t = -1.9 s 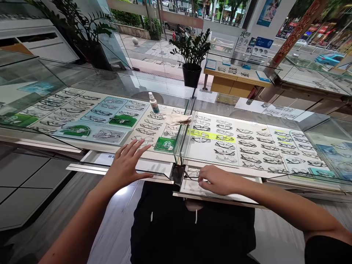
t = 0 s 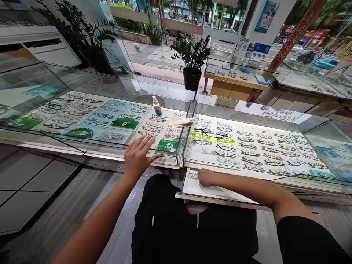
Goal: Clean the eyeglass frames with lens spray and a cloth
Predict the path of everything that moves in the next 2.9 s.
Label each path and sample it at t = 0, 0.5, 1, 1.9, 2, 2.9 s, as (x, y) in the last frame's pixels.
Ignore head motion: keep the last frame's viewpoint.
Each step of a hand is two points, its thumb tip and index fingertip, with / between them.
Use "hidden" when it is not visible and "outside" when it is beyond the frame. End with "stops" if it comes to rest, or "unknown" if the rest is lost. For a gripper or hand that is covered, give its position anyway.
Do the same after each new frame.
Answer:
thin silver wire eyeglasses: (195, 175) (197, 182) (210, 146) stops
left hand: (162, 153)/(156, 138) (161, 153)/(155, 138) (160, 153)/(155, 137) (158, 153)/(157, 138) (157, 141)/(157, 136) (159, 133)/(156, 131)
right hand: (203, 182)/(203, 182) (203, 186)/(206, 190) (218, 153)/(218, 159) (202, 183)/(204, 184) (203, 170)/(202, 169) (200, 164)/(197, 156)

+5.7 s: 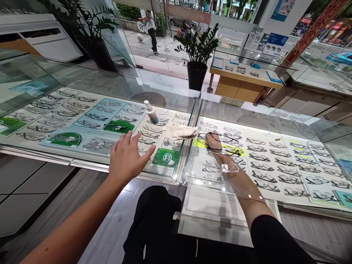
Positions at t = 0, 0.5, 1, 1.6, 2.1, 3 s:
dark round-framed eyeglasses: hidden hidden hidden (221, 177) (220, 118) (219, 120)

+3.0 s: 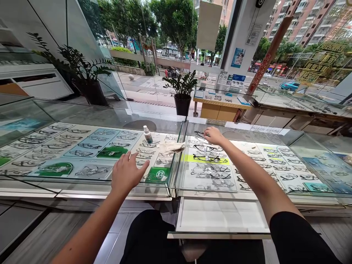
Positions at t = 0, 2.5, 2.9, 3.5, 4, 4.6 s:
clear pinkish eyeglasses: hidden hidden hidden (195, 181) (194, 208) (203, 126)

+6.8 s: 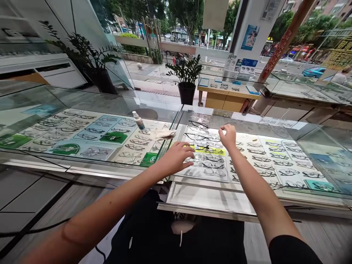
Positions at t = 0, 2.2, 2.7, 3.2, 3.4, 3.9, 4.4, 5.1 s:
thin silver wire eyeglasses: (198, 160) (196, 162) (196, 162) (196, 162) (196, 162) (196, 162) (196, 162) (194, 151)
left hand: (194, 163)/(193, 161) (214, 189)/(215, 187) (208, 189)/(217, 183) (204, 186)/(214, 178) (203, 186)/(214, 178) (204, 179)/(212, 178) (198, 156)/(200, 155) (194, 147)/(193, 148)
right hand: (220, 129)/(220, 131) (146, 219)/(145, 204) unknown

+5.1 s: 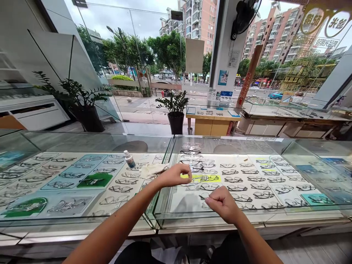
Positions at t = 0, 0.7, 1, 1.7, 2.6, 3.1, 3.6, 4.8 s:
thin silver wire eyeglasses: (191, 183) (194, 148) (194, 148) (194, 150) (194, 147) (196, 147) (192, 150) (203, 147)
left hand: (191, 179)/(190, 180) (192, 148)/(190, 150) (193, 149)/(193, 152) (193, 150)/(193, 153) (192, 149)/(191, 153) (191, 149)/(190, 151) (183, 143)/(182, 146) (146, 150)/(136, 142)
right hand: (205, 199)/(223, 205) (192, 154)/(193, 156) (194, 152)/(195, 156) (196, 153)/(197, 156) (206, 147)/(205, 142) (199, 152)/(196, 151) (199, 152)/(201, 159) (201, 150)/(201, 150)

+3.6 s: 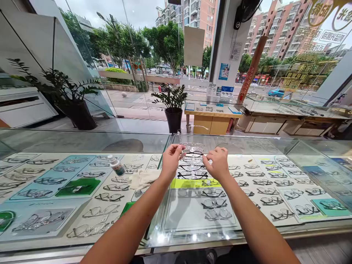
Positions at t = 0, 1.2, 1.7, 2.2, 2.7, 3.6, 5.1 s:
thin silver wire eyeglasses: (194, 153) (206, 149) (214, 145) (198, 156) (196, 167) stops
small white spray bottle: (117, 166) hidden (137, 151) (177, 156) (183, 162) (181, 162) (180, 161)
left hand: (184, 145)/(183, 148) (137, 155)/(123, 145) (149, 147)/(146, 148) (174, 142)/(179, 161) (189, 152)/(184, 168) (190, 153)/(184, 169) (189, 152)/(180, 168)
right hand: (203, 156)/(206, 164) (206, 154)/(205, 153) (206, 152)/(204, 154) (199, 158)/(196, 164) (195, 163)/(191, 172) stops

